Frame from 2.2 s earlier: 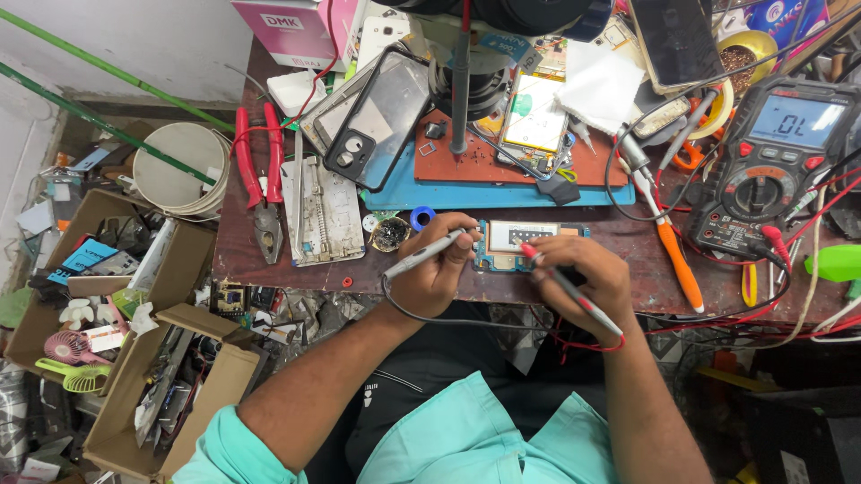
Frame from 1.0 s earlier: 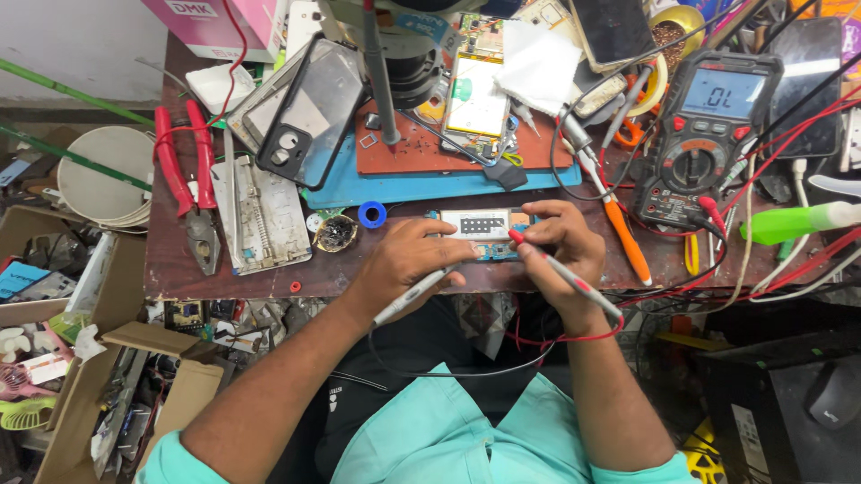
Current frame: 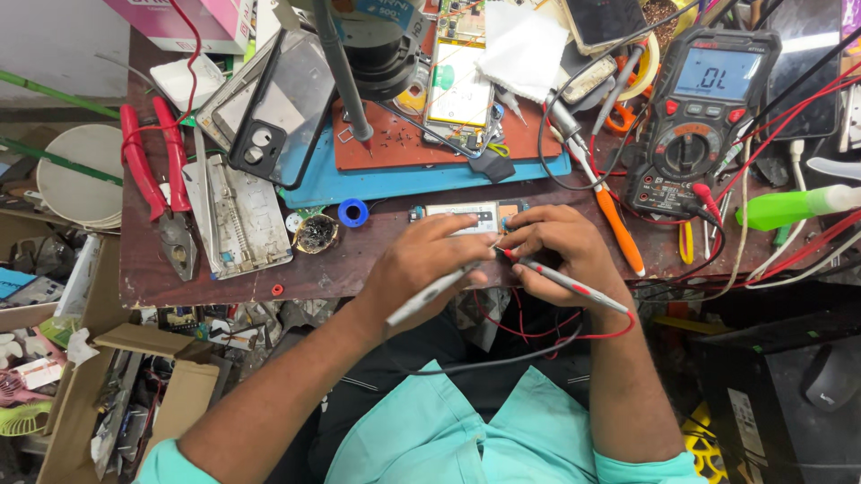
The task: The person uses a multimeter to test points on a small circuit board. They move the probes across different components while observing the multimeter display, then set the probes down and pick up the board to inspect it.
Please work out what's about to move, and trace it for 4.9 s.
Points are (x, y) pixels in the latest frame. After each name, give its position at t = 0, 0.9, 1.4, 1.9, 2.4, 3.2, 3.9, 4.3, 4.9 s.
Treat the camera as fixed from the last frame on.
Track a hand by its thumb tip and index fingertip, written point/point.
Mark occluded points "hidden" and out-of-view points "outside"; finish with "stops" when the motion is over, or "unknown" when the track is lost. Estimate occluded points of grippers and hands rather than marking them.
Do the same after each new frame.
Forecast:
grey multimeter probe with black lead: (433, 290) (444, 263) (445, 266) (444, 265) (447, 265) (445, 268) (448, 270) (440, 259) (443, 267)

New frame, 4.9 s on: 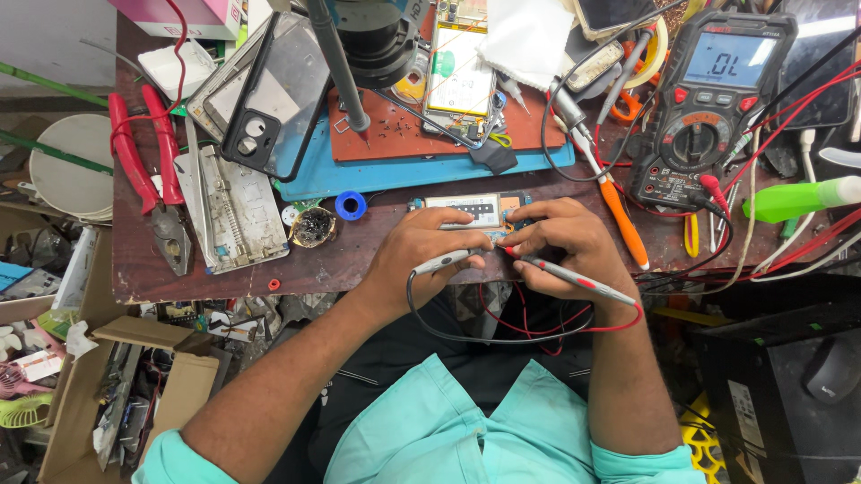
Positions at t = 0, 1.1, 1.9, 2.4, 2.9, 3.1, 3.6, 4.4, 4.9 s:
grey multimeter probe with black lead: (444, 261) (442, 264) (416, 255) (427, 252) (421, 248) (414, 248) (418, 249) stops
grey and red multimeter probe: (572, 277) (572, 278) (578, 249) (565, 248) (568, 252) (573, 249) (512, 321) stops
left hand: (480, 267)/(483, 243) (482, 265)/(482, 245) (432, 230)/(443, 215) (431, 252)/(444, 213) (418, 257)/(447, 216) (418, 250)/(439, 213) (431, 254)/(441, 221) (441, 253)/(445, 220) (440, 253)/(444, 220)
right hand: (526, 266)/(523, 256) (528, 266)/(524, 256) (528, 229)/(539, 215) (516, 245)/(534, 218) (516, 240)/(536, 216) (530, 229)/(538, 207) (475, 285)/(491, 287) (473, 282)/(485, 281) (470, 281)/(483, 281)

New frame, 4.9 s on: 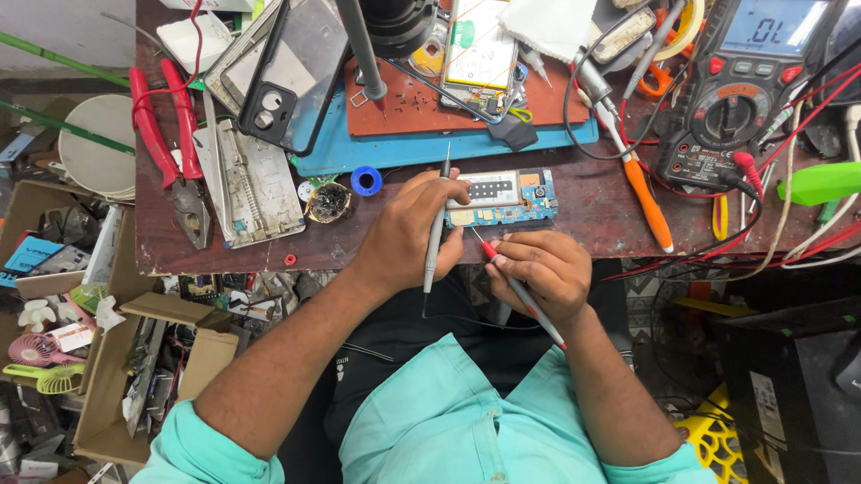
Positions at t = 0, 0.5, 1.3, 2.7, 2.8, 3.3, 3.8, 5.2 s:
grey and red multimeter probe: (523, 296) (522, 294) (541, 274) (532, 296) (530, 296) (516, 296) (511, 289) (551, 265)
left hand: (456, 232)/(460, 197) (456, 231)/(463, 196) (454, 232)/(467, 196) (453, 228)/(458, 209) (455, 227)/(459, 206) (451, 222)/(449, 200) (454, 223)/(448, 199) (450, 221)/(448, 212)
right hand: (486, 261)/(500, 260) (488, 259)/(499, 260) (499, 246)/(507, 242) (500, 257)/(519, 258) (498, 256)/(517, 258) (481, 260)/(493, 261) (479, 247)/(492, 251) (516, 235)/(533, 228)

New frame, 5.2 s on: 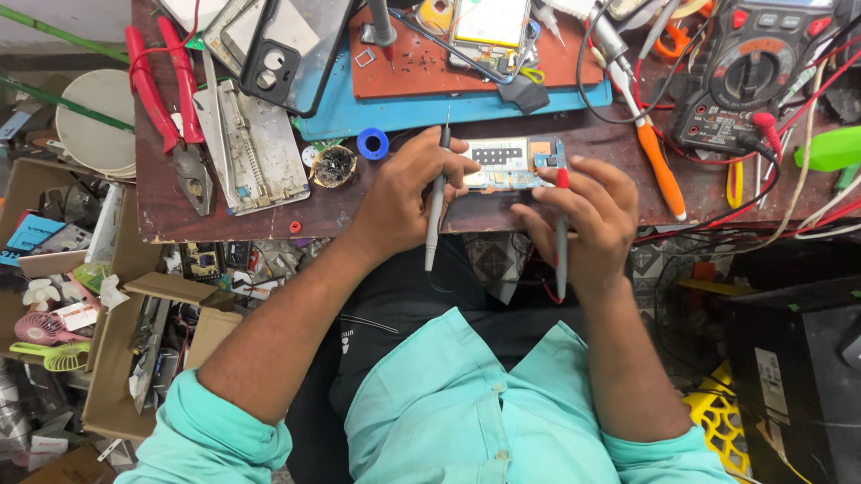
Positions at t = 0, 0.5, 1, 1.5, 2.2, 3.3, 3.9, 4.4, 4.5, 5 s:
grey multimeter probe with black lead: (437, 202) (429, 218) (389, 245) (384, 241) (427, 206) (417, 224) (412, 248) (419, 374) (430, 357) (522, 398)
grey and red multimeter probe: (561, 231) (602, 234) (555, 210) (518, 209) (607, 228) (591, 216) (612, 213) (660, 343) (593, 395) (545, 365)
small blue circuit board: (504, 180) (510, 190) (458, 281) (460, 279) (488, 192) (487, 172) stops
copper-backed phone screen with white label: (503, 155) (503, 155) (496, 163) (480, 161) (589, 148) stops
left hand: (458, 187)/(456, 178) (463, 192)/(447, 194) (446, 247)/(424, 229) (442, 245)/(418, 224) (452, 182)/(432, 179) (463, 184)/(457, 144) (448, 196)/(459, 174) (369, 342)/(378, 331) (392, 363)/(380, 354) (482, 414)/(467, 395)
right hand: (526, 202)/(543, 194) (563, 191)/(581, 187) (509, 197)/(531, 172) (480, 199)/(490, 173) (554, 200)/(585, 187) (558, 187)/(566, 175) (586, 168)/(605, 167) (646, 374)/(649, 358) (590, 424)/(583, 415) (640, 476)/(629, 465)

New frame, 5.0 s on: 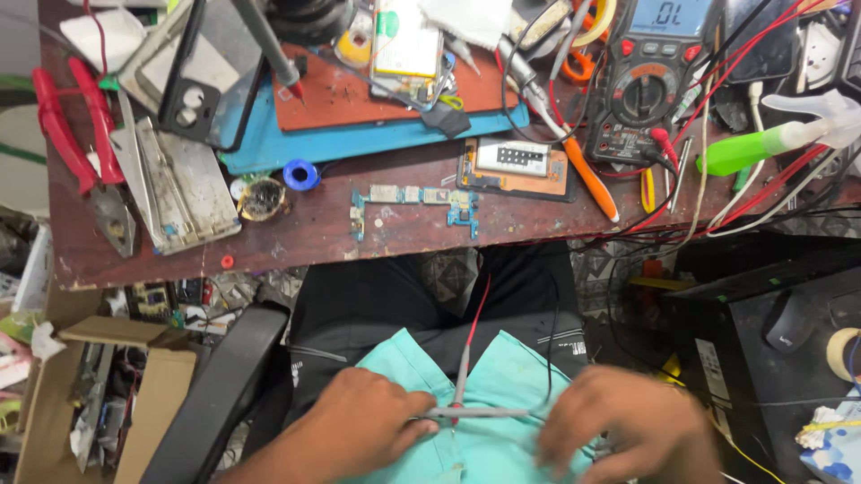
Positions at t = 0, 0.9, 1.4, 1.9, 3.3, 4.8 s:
grey multimeter probe with black lead: (474, 413) (603, 308) (561, 269) (532, 267) outside hidden
grey and red multimeter probe: (461, 374) (461, 374) (461, 374) (461, 374) (461, 374) (459, 396)
left hand: (434, 434)/(420, 416) (505, 260)/(485, 229) (514, 282)/(506, 257) (508, 265)/(504, 260) outside outside
right hand: (585, 478)/(574, 468) (604, 299)/(590, 292) (545, 269)/(544, 252) (525, 280)/(520, 262) (456, 300)/(448, 289) (645, 410)/(627, 370)

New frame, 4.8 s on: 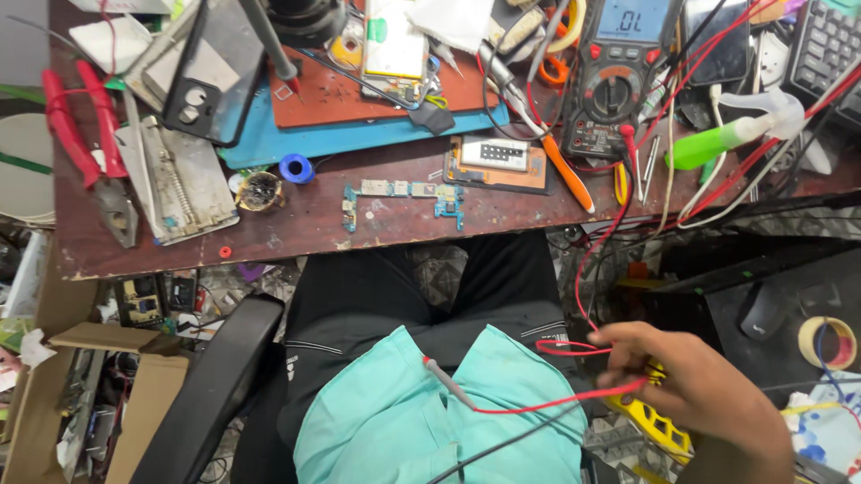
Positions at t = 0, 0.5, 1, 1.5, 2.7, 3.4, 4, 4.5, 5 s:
grey multimeter probe with black lead: hidden hidden (400, 441) hidden (276, 204) (312, 249) (334, 241) (316, 234) (338, 235)
grey and red multimeter probe: (448, 383) (531, 325) (514, 318) (454, 387) (485, 193) (457, 220) (492, 209) (479, 228) (469, 238)
small blue circuit board: (404, 190) (404, 190) (404, 190) (404, 190) (404, 190) (399, 191) (406, 197) (398, 203) (392, 204)
right hand: (623, 391)/(606, 353) (752, 394)/(717, 401) (606, 455)/(581, 435) (478, 397)/(461, 347) (481, 191)/(456, 164) (427, 222)/(427, 197) (463, 203)/(463, 186) (436, 211)/(438, 196) (424, 229)/(424, 213)

